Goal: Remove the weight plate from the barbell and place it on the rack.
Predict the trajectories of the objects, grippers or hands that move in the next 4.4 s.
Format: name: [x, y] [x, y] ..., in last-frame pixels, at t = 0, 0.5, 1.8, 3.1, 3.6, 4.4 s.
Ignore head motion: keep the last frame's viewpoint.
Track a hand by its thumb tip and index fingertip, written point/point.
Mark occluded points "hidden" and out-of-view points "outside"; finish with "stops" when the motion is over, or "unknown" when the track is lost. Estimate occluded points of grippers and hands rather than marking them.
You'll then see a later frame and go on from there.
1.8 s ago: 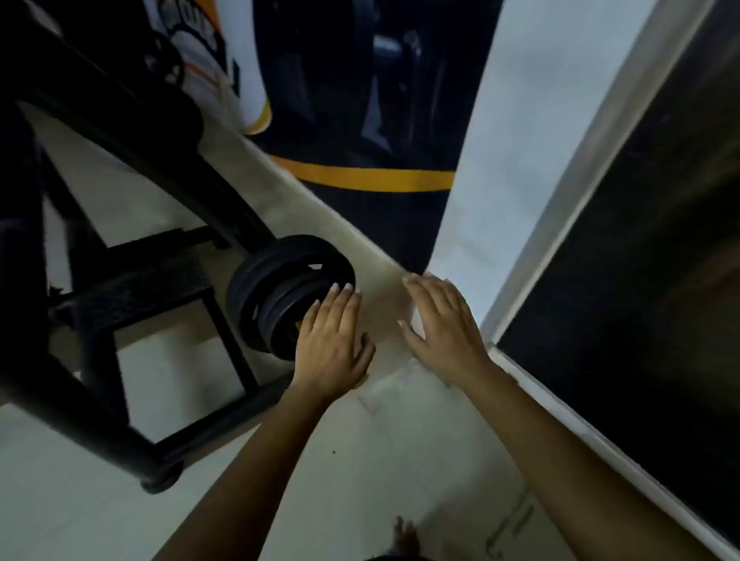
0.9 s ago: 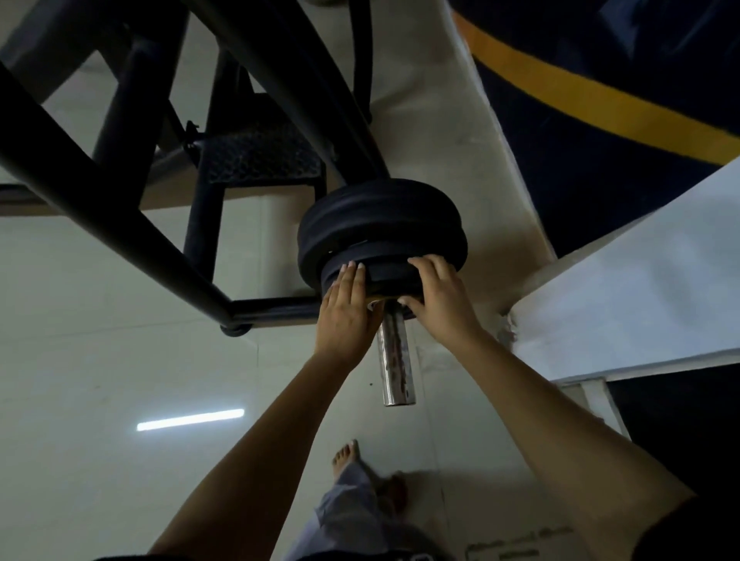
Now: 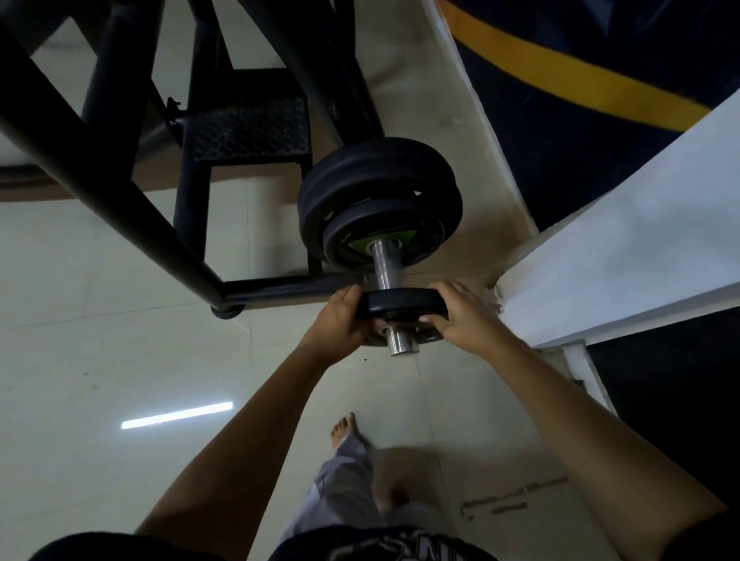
black weight plate with yellow triangle: [400, 315] [397, 420] hidden outside outside outside
left hand: [374, 319]/[366, 293] [380, 491]/[359, 443] unknown
right hand: [423, 316]/[425, 289] [439, 465]/[424, 423] unknown

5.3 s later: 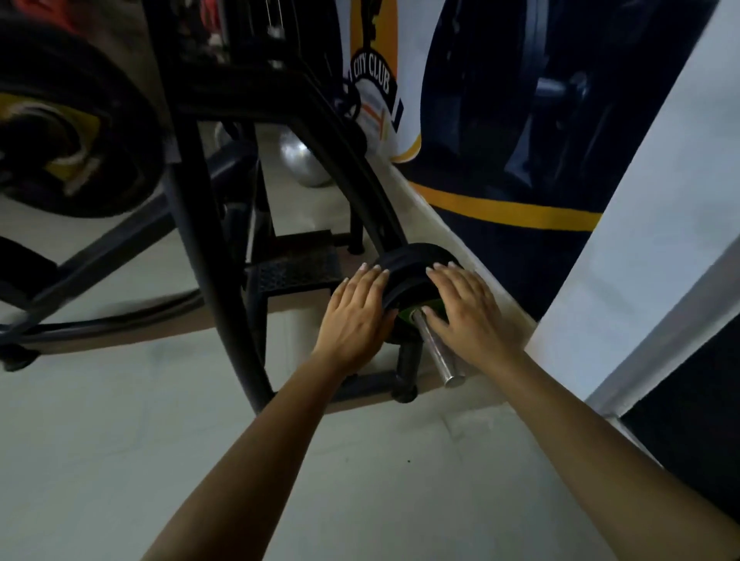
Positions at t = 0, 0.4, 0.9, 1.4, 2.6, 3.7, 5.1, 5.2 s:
black weight plate with green triangle: [414, 307] [418, 294] [420, 301] [428, 313] outside outside outside outside
left hand: [394, 306]/[384, 269] [409, 294]/[396, 277] [411, 295]/[394, 285] [418, 309]/[410, 299] outside outside outside outside
right hand: [427, 310]/[431, 270] [437, 291]/[438, 269] [432, 294]/[433, 281] [445, 310]/[442, 295] outside outside outside outside

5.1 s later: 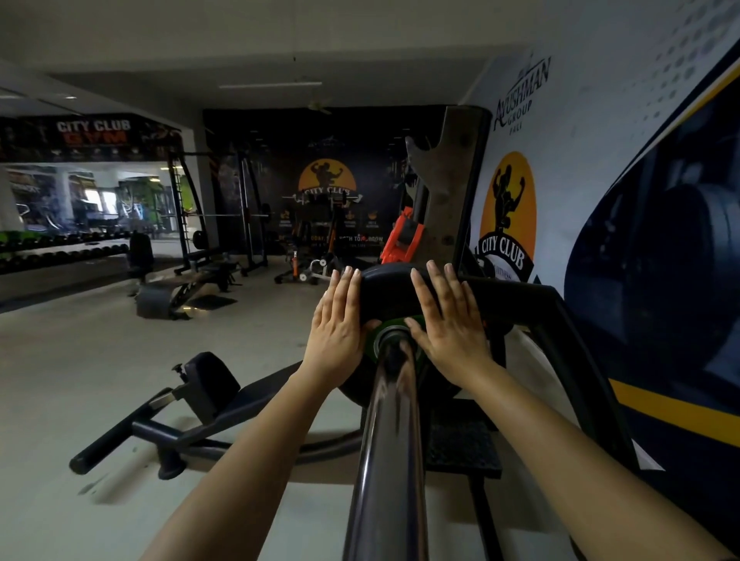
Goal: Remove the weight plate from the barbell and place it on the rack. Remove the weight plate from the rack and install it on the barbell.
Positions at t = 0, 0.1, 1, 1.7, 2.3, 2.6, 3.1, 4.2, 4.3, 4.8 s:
black weight plate with green triangle: [395, 335] [395, 337] [386, 354] [386, 354] hidden hidden hidden hidden hidden hidden

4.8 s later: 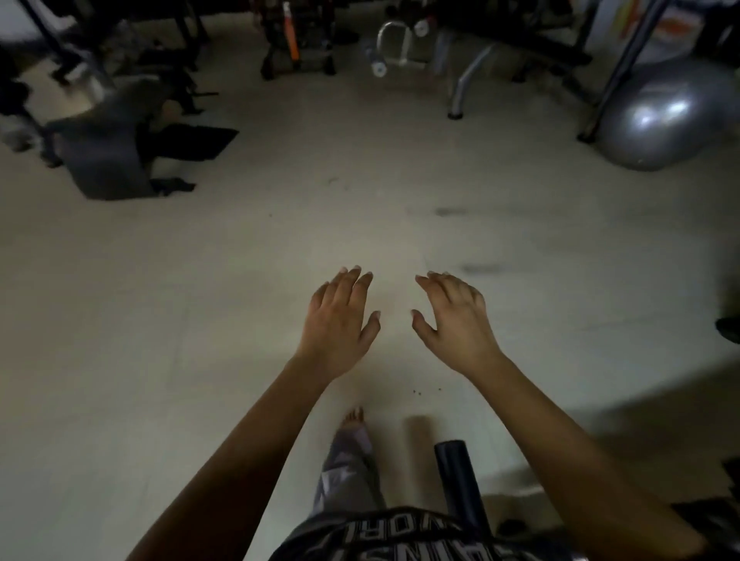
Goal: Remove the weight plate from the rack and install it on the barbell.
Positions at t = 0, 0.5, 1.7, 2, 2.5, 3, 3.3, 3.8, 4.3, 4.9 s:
left hand: [377, 313]/[365, 283] [450, 137]/[450, 128] [628, 31]/[641, 23] [683, 22]/[695, 13] outside outside outside outside outside outside
right hand: [416, 314]/[423, 285] [472, 145]/[484, 138] [642, 40]/[660, 31] [697, 28]/[717, 20] outside outside outside outside outside outside

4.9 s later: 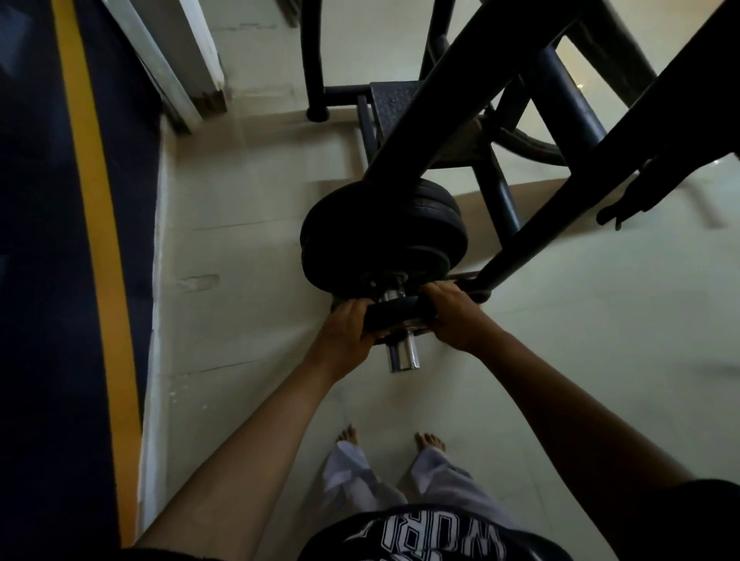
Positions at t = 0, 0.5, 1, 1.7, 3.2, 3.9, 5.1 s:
black weight plate with yellow triangle: [397, 317] [446, 390] outside outside outside outside outside
left hand: [371, 331]/[368, 306] [438, 404]/[439, 372] outside unknown
right hand: [426, 318]/[416, 292] [485, 411]/[484, 373] outside unknown

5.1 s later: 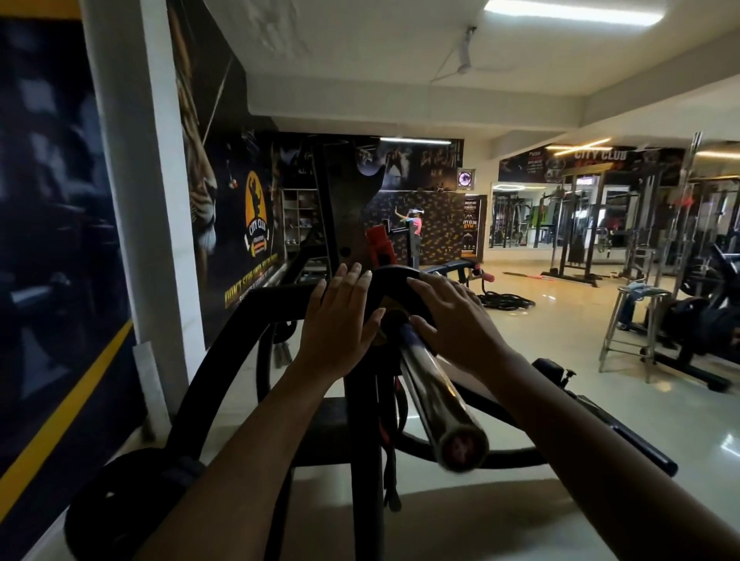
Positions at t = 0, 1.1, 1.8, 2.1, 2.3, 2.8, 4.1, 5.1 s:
black weight plate with green triangle: hidden hidden [127, 503] [132, 515] [129, 514] [120, 529] outside [520, 527]
left hand: [381, 309]/[365, 277] [111, 498]/[110, 452] [114, 505]/[109, 483] [115, 517]/[108, 510] [117, 503]/[109, 502] [96, 535]/[107, 511] outside [458, 446]/[439, 407]
right hand: [411, 318]/[411, 274] [160, 484]/[165, 433] [154, 499]/[163, 465] [150, 529]/[162, 502] [141, 535]/[158, 508] [134, 530]/[150, 515] outside [543, 467]/[522, 386]

